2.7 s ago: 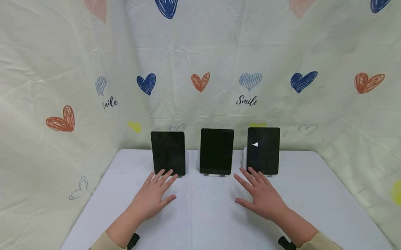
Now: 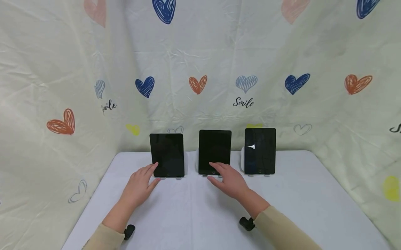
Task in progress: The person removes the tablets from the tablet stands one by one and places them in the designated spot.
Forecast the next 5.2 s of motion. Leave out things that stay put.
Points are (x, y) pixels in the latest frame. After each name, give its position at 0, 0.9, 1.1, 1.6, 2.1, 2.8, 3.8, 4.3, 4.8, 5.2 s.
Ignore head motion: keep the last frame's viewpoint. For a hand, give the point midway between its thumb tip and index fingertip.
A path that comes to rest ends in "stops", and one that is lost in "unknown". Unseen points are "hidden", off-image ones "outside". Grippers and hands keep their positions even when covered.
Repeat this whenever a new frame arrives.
black tablet: (167, 155) (167, 155) (167, 155) (167, 155) (167, 155) (168, 155) (166, 157) (167, 158) (170, 161) (172, 164)
left hand: (164, 172) (156, 166) (155, 165) (154, 160) (155, 156) (158, 154) (155, 156) (156, 157) (157, 157) (159, 160)

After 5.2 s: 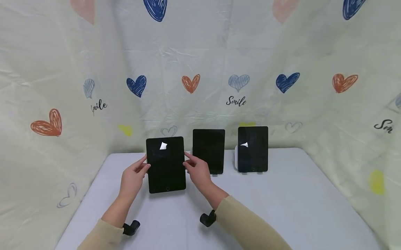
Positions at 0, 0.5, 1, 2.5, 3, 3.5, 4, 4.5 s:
black tablet: (166, 165) (166, 174) (163, 188) (159, 210) stops
left hand: (152, 160) (152, 169) (150, 182) (147, 205) (148, 205) (149, 200) (156, 184) (170, 178)
right hand: (189, 158) (188, 166) (186, 179) (182, 202) (184, 203) (185, 201) (193, 192) (208, 180)

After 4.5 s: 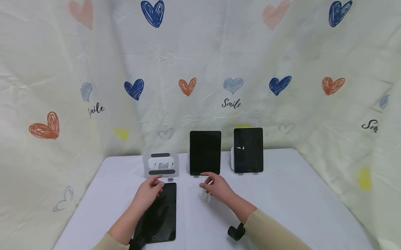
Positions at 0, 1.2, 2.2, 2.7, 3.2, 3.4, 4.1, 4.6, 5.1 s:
black tablet: (205, 153) (205, 153) (205, 153) (206, 154) (207, 153) (206, 153) (207, 154) (207, 158) (206, 170)
left hand: (168, 180) (192, 158) (196, 150) (196, 152) (196, 152) (195, 151) (197, 151) (196, 154) (195, 166)
right hand: (205, 181) (226, 155) (224, 149) (225, 150) (226, 151) (226, 151) (228, 151) (228, 154) (228, 164)

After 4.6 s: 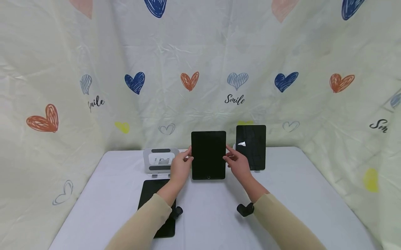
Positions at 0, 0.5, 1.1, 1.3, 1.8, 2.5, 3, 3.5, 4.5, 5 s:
black tablet: (209, 155) (207, 168) (207, 185) (207, 192) (210, 201) stops
left hand: (198, 151) (196, 163) (195, 180) (195, 187) (197, 198) (197, 202) (197, 196) (205, 182) (236, 157) (244, 150)
right hand: (230, 151) (230, 162) (228, 179) (229, 184) (231, 194) (230, 198) (231, 196) (241, 185) (267, 152) (275, 142)

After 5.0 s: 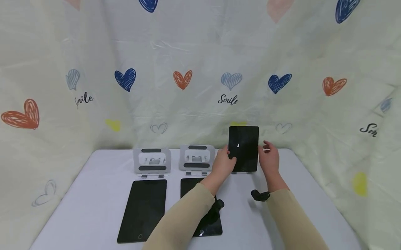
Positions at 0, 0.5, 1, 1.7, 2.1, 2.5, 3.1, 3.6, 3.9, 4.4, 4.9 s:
black tablet: (243, 149) (244, 149) (244, 149) (246, 150) (246, 150) (247, 150) (248, 159) (251, 171) (252, 182) (253, 193) (254, 199)
left hand: (236, 151) (238, 148) (237, 147) (236, 145) (236, 145) (236, 145) (237, 154) (239, 165) (240, 175) (240, 186) (241, 196)
right hand: (268, 143) (264, 144) (263, 144) (266, 147) (267, 147) (268, 146) (272, 153) (273, 164) (273, 176) (274, 187) (274, 192)

